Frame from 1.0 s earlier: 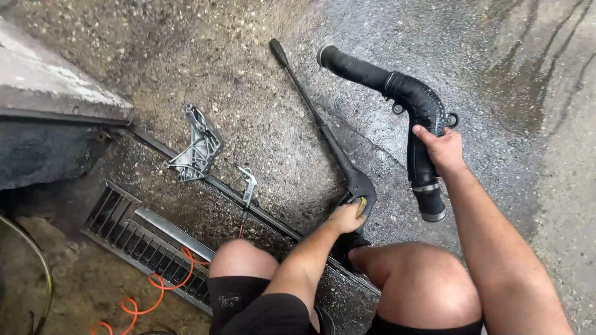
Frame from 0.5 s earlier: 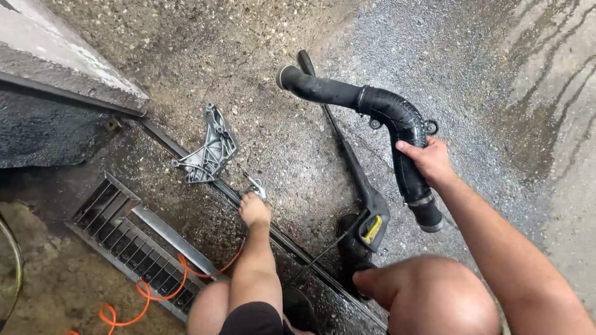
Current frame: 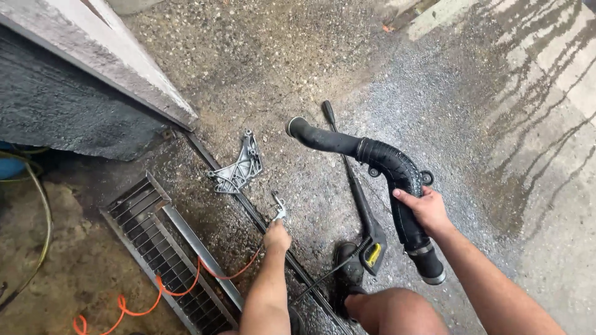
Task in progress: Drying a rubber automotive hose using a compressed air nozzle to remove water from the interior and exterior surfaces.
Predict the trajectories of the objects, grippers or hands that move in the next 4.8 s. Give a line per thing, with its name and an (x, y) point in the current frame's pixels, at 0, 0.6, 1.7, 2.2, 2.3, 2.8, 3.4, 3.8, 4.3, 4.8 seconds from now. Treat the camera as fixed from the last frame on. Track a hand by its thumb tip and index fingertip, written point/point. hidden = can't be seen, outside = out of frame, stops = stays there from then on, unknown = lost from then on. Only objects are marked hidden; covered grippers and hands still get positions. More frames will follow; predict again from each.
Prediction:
black curved rubber automotive hose: (393, 165) (377, 166) (410, 271) (435, 285) (459, 307) outside outside outside outside hidden
silver air blow gun with orange coiled line: (279, 211) (275, 230) hidden hidden hidden hidden hidden hidden hidden hidden
left hand: (291, 235)/(280, 221) (282, 232)/(264, 229) unknown
right hand: (388, 194)/(400, 198) (382, 192)/(395, 194) outside/(462, 330) outside outside outside outside outside outside unknown

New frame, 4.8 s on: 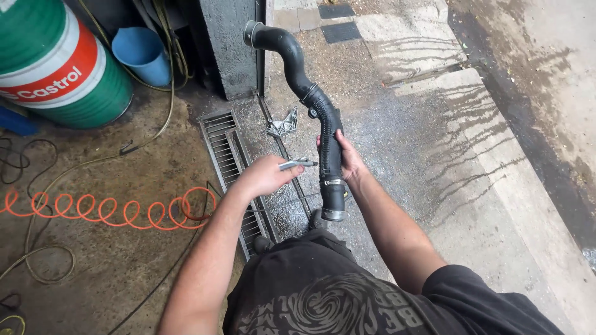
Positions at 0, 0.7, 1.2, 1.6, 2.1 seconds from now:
black curved rubber automotive hose: (324, 110) (247, 98) (220, 94) (231, 88) (209, 88)
silver air blow gun with orange coiled line: (294, 164) (247, 165) (241, 142) (248, 140) (205, 152)
left hand: (299, 169)/(287, 186) (252, 166)/(250, 184) (247, 140)/(246, 160) (252, 138)/(252, 158) (213, 156)/(211, 173)
right hand: (337, 131)/(321, 137) (264, 111)/(251, 122) (241, 95)/(229, 108) (248, 91)/(236, 102) (233, 95)/(218, 104)

